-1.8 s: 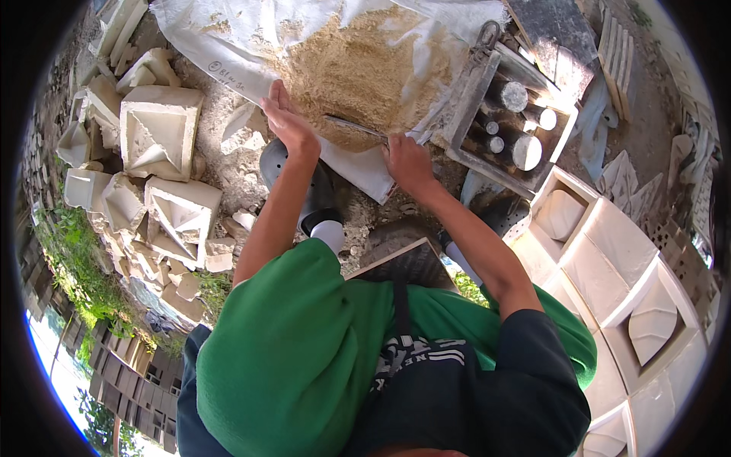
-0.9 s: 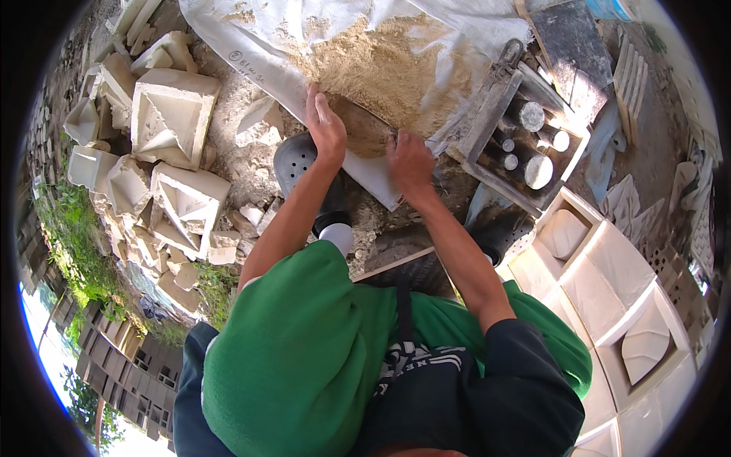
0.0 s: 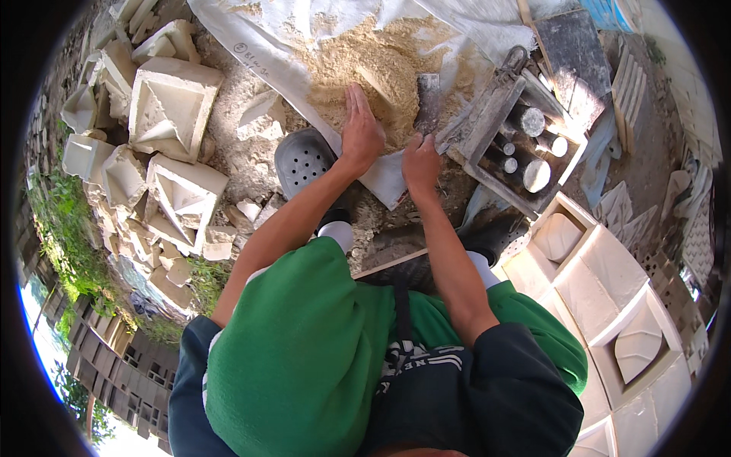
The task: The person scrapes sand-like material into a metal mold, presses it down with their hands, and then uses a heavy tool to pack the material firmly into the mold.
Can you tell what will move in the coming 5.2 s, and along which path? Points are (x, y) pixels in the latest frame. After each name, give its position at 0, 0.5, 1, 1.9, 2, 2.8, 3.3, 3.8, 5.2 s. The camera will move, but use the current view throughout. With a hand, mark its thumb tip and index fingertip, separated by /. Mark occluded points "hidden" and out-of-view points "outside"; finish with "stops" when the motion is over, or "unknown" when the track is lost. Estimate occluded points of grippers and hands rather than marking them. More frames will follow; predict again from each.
metal hand scraper: (427, 117) (412, 103) (428, 75) (404, 89) (405, 86) (433, 61) (399, 82) (434, 112) (416, 83)
left hand: (377, 118)/(353, 86) (374, 88)/(348, 84) (360, 92)/(349, 70) (380, 58)/(364, 44) (365, 47)/(342, 46) (384, 98)/(378, 67) (348, 62)/(338, 46) (392, 69)/(382, 54) (378, 64)/(370, 62)
right hand: (420, 134)/(424, 139) (402, 125)/(406, 131) (427, 96)/(432, 100) (395, 117)/(402, 120) (402, 118)/(411, 120) (431, 81)/(436, 87) (410, 106)/(416, 108) (428, 132)/(431, 136) (414, 104)/(417, 115)

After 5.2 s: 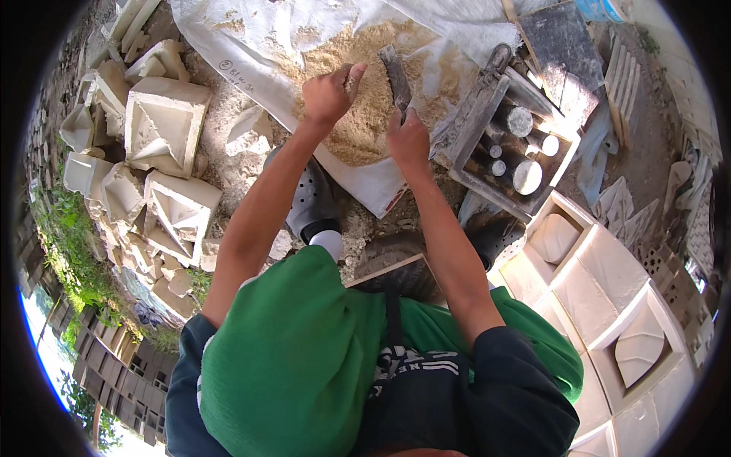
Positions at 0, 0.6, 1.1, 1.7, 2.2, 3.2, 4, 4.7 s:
metal hand scraper: (400, 89) (390, 81) (376, 107) (433, 88) (420, 117) (396, 116) stops
pile of tan sand mix: (360, 94) (353, 91) (358, 94) (362, 92) (368, 95) (371, 95) (343, 100) (343, 100)
left hand: (359, 73)/(352, 71) (349, 96)/(338, 80) (316, 99)/(310, 79) (344, 54)/(335, 30) (342, 72)/(338, 55) (348, 81)/(343, 58) (250, 114)/(245, 101) (265, 252)/(262, 244)
right hand: (399, 111)/(403, 121) (392, 107)/(399, 113) (387, 130)/(398, 127) (431, 108)/(434, 113) (404, 135)/(406, 143) (377, 142)/(397, 130) (389, 161)/(400, 145) (436, 198)/(446, 190)

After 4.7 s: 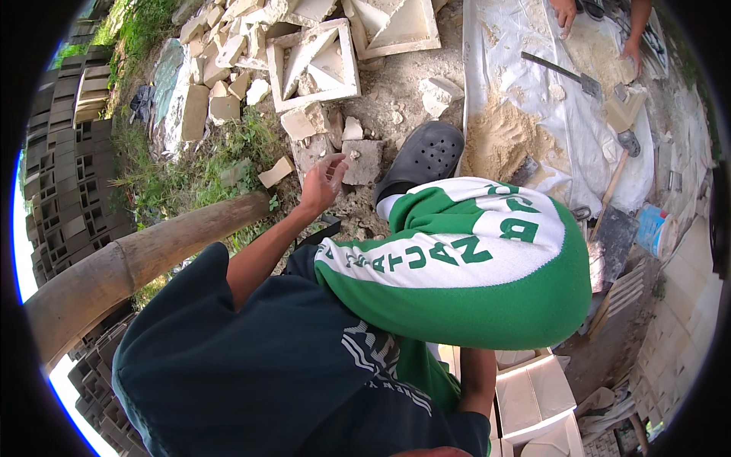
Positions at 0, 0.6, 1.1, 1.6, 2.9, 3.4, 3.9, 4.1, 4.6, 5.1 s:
right hand: (467, 257)/(468, 260) (447, 268)/(432, 287) (436, 263)/(408, 284) (431, 263)/(408, 277) (452, 296)/(456, 323) (480, 305)/(485, 311) (491, 304)/(476, 302) (510, 326)/(499, 325) (525, 310)/(521, 302) (516, 313)/(513, 304)

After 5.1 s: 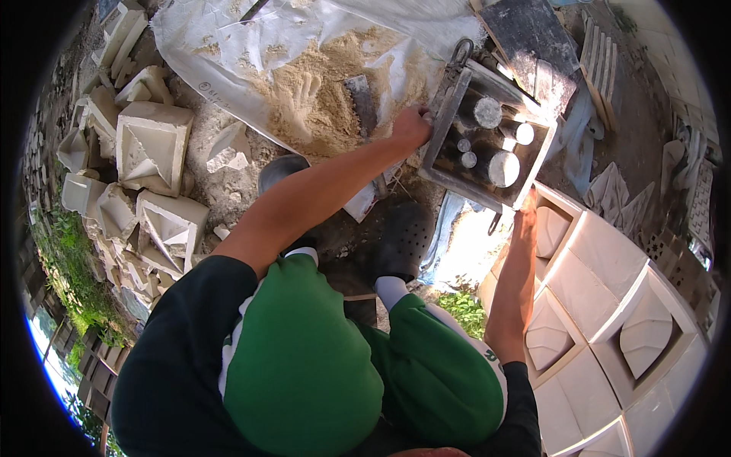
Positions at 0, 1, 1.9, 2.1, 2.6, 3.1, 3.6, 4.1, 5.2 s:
metal hand scraper: (367, 121) (367, 121) (367, 121) (367, 121) (367, 121) (367, 121) (367, 121) (370, 121) (398, 52)
square metal mold with round pegs: (488, 137) (467, 140) (469, 138) (466, 136) (468, 139) (491, 156) (485, 171) (465, 174) (465, 174)
white woven sack: (297, 86) (297, 86) (297, 86) (297, 86) (297, 86) (297, 86) (297, 86) (302, 90) (263, 89)
pile of tan sand mix: (315, 103) (315, 103) (315, 103) (315, 103) (315, 103) (315, 103) (315, 103) (315, 103) (305, 85)
left hand: (430, 116)/(429, 114) (327, 114)/(316, 115) (416, 103)/(412, 98) (415, 105)/(412, 99) (414, 114)/(406, 107) (430, 140)/(427, 139) (425, 162)/(423, 155) (352, 205)/(358, 196) (342, 178)/(344, 164)
right hand: (519, 188)/(510, 182) (517, 167)/(510, 167) (499, 188)/(494, 178) (490, 180)/(493, 172) (493, 173)/(483, 170) (520, 192)/(512, 185) (537, 199)/(527, 192) (371, 158)/(388, 143) (438, 95)/(450, 69)

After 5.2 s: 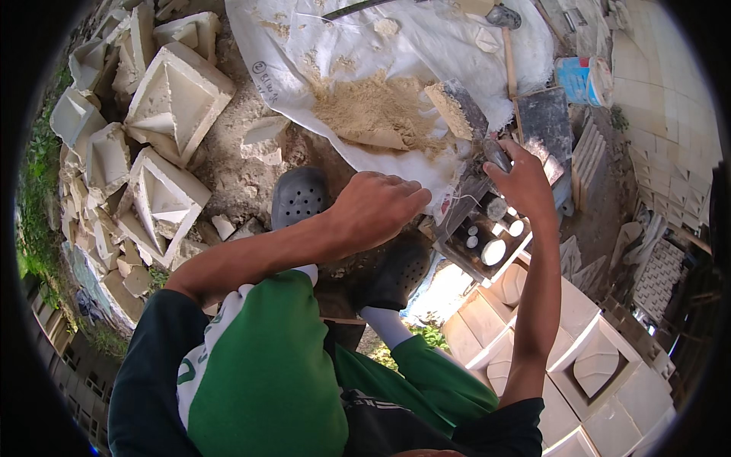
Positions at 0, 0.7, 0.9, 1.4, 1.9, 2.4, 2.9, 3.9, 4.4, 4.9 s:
metal hand scraper: (475, 123) (456, 153) (417, 169) (423, 121) (413, 122) (477, 167) (528, 170) (485, 124) (506, 109) (500, 111)
white woven sack: (360, 103) (363, 102) (356, 109) (358, 114) (359, 115) (363, 112) (364, 103) (357, 104) (347, 103) (337, 106)
pile of tan sand mix: (377, 112) (380, 96) (372, 97) (372, 98) (374, 98) (379, 98) (380, 98) (374, 97) (374, 89) (358, 75)
left hand: (403, 210)/(412, 199) (401, 219)/(401, 213) (376, 236)/(377, 232) (372, 246)/(375, 242) (369, 246)/(371, 243) (398, 262)/(416, 218) (438, 168)/(434, 166) (417, 176)/(415, 177) (438, 159)/(434, 156) (434, 169)/(433, 166)
right hand: (490, 166)/(499, 147) (480, 186)/(483, 168) (449, 189)/(450, 169) (448, 141)/(450, 126) (442, 140)/(437, 126) (501, 198)/(502, 176) (543, 212)/(550, 190) (511, 155)/(516, 132) (538, 148)/(544, 123) (531, 150)/(538, 125)

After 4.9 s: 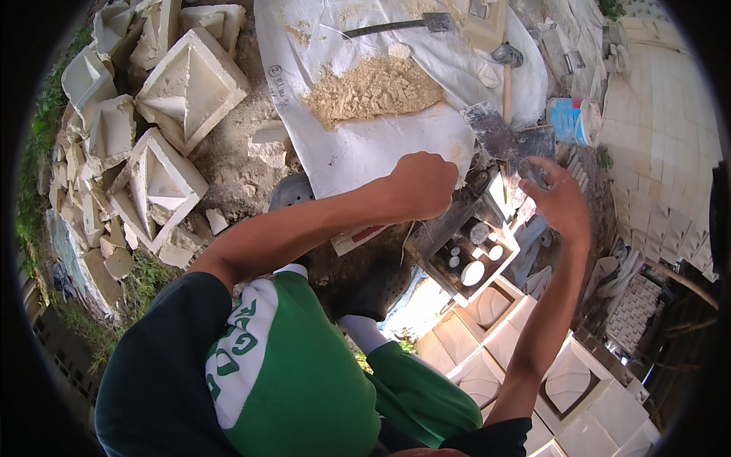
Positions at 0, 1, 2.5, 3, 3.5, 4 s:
metal hand scraper: (504, 146) (414, 150) (395, 191) stops
white woven sack: (360, 118) (344, 110) (349, 92) (364, 118) stops
left hand: (437, 190)/(435, 188) (326, 228)/(340, 215) (428, 201)/(432, 177) (430, 208)/(448, 187) (431, 196)/(441, 181) (431, 195)/(436, 182)
right hand: (525, 184)/(533, 162) (369, 173)/(393, 164) (466, 149)/(471, 147) (488, 167)/(491, 172) (486, 185)/(479, 192) (462, 186)/(459, 182)

